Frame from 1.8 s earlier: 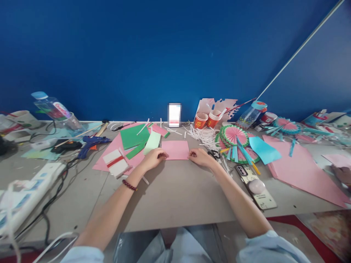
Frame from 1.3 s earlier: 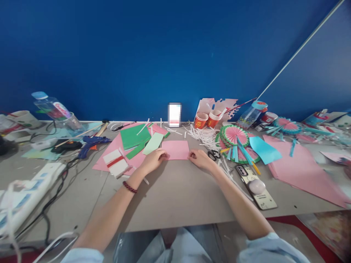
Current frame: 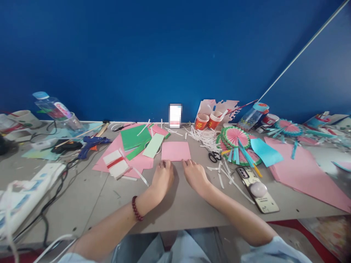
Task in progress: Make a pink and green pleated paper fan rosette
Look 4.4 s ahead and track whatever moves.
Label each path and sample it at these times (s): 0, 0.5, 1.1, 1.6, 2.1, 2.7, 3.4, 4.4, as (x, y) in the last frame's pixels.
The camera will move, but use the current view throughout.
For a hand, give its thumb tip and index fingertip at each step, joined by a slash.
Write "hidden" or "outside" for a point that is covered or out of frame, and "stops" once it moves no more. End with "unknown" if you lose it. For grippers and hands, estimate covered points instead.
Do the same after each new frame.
pink paper sheet with green edges: (175, 151) (176, 151) (176, 151) (176, 151) (175, 151) (179, 147) (176, 141) (182, 149)
left hand: (167, 171)/(170, 165) (171, 173)/(171, 164) (173, 173)/(174, 162) (166, 163)/(169, 163) (168, 160)/(169, 161) (172, 159)/(174, 156) (174, 160)/(175, 156) (168, 157)/(172, 156)
right hand: (189, 169)/(183, 161) (187, 170)/(182, 162) (185, 171)/(179, 161) (188, 165)/(185, 163) (186, 162)/(185, 162) (185, 157)/(182, 157) (180, 162)/(176, 155) (183, 161)/(180, 161)

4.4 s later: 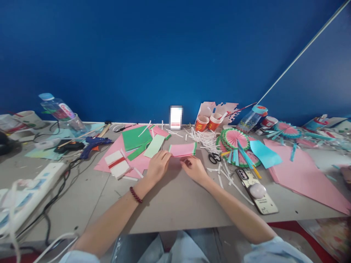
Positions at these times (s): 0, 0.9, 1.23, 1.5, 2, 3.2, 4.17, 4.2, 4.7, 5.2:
left hand: (168, 158)/(173, 157) (169, 159)/(170, 160) (170, 160)/(171, 162) (170, 159)/(170, 161) (170, 158)/(170, 160) (169, 158)/(170, 160) (169, 157)/(169, 157) (169, 157)/(169, 157) (166, 161)/(171, 163) (173, 170)/(172, 164)
right hand: (183, 162)/(181, 162) (190, 157)/(187, 158) (189, 158)/(187, 160) (189, 158)/(187, 160) (190, 157)/(188, 158) (190, 158)/(188, 159) (190, 158)/(188, 159) (190, 158)/(188, 159) (190, 158)/(186, 158) (189, 166)/(186, 164)

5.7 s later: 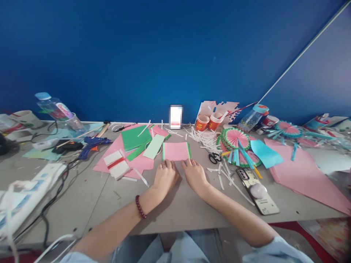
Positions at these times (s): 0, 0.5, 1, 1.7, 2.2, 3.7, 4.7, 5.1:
left hand: (172, 170)/(172, 164) (176, 171)/(175, 163) (177, 172)/(178, 162) (176, 171)/(176, 167) (175, 170)/(175, 168) (178, 165)/(179, 160) (167, 157)/(174, 153) (166, 157)/(173, 154)
right hand: (187, 169)/(183, 163) (184, 170)/(180, 160) (185, 169)/(178, 160) (188, 167)/(184, 161) (189, 166)/(185, 162) (183, 159)/(182, 160) (194, 154)/(188, 151) (196, 153)/(190, 152)

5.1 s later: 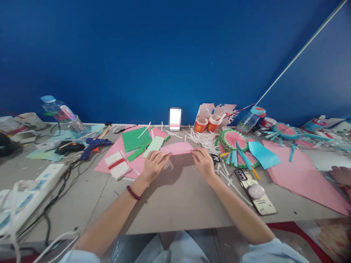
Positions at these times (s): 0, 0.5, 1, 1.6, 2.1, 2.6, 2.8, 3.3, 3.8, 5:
left hand: (165, 158)/(172, 154) (169, 162)/(173, 161) (167, 160)/(172, 161) (167, 157)/(169, 160) (167, 157)/(169, 159) (166, 157)/(168, 159) (166, 157)/(168, 159) (166, 157)/(168, 160) (163, 160)/(169, 162) (171, 170)/(171, 167)
right hand: (195, 154)/(190, 153) (191, 159)/(186, 157) (189, 159)/(185, 161) (189, 157)/(188, 158) (189, 156)/(188, 157) (190, 157)/(188, 158) (190, 157)/(188, 157) (190, 157)/(189, 158) (190, 157)/(188, 156) (187, 168)/(183, 160)

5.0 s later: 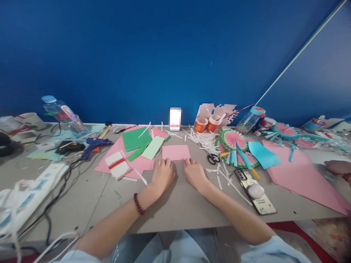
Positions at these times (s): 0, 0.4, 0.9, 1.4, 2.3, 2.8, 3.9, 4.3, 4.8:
pink paper sheet with green edges: (176, 153) (176, 152) (176, 153) (176, 153) (176, 153) (176, 146) (176, 150) (175, 152) (176, 153)
left hand: (171, 170)/(171, 166) (173, 170)/(174, 164) (173, 170)/(175, 162) (171, 168)/(174, 161) (169, 158)/(171, 158) (180, 168)/(181, 161) (166, 158)/(172, 155) (163, 159)/(168, 159) (164, 157)/(168, 158)
right hand: (187, 168)/(182, 159) (183, 171)/(179, 159) (183, 171)/(179, 158) (184, 170)/(179, 159) (185, 160)/(184, 162) (181, 159)/(182, 160) (191, 155)/(187, 152) (188, 158)/(186, 159) (189, 156)/(187, 158)

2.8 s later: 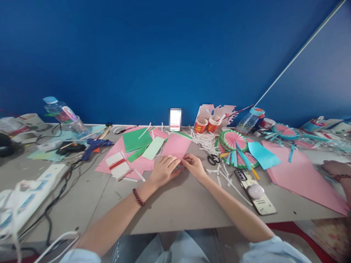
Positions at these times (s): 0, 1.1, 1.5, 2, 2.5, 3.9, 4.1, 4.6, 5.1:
pink paper sheet with green edges: (177, 146) (176, 150) stops
left hand: (180, 168)/(181, 162) (166, 158)/(172, 156) (163, 160)/(169, 160) (165, 157)/(168, 159) (165, 156)/(168, 159) (164, 158)/(167, 160) (164, 158)/(168, 160) (162, 160)/(169, 160) (168, 168)/(171, 167)
right hand: (181, 160)/(182, 161) (192, 156)/(188, 152) (189, 159)/(187, 160) (190, 157)/(187, 158) (190, 156)/(188, 157) (190, 157)/(189, 158) (190, 157)/(189, 158) (190, 157)/(188, 158) (187, 162)/(185, 162)

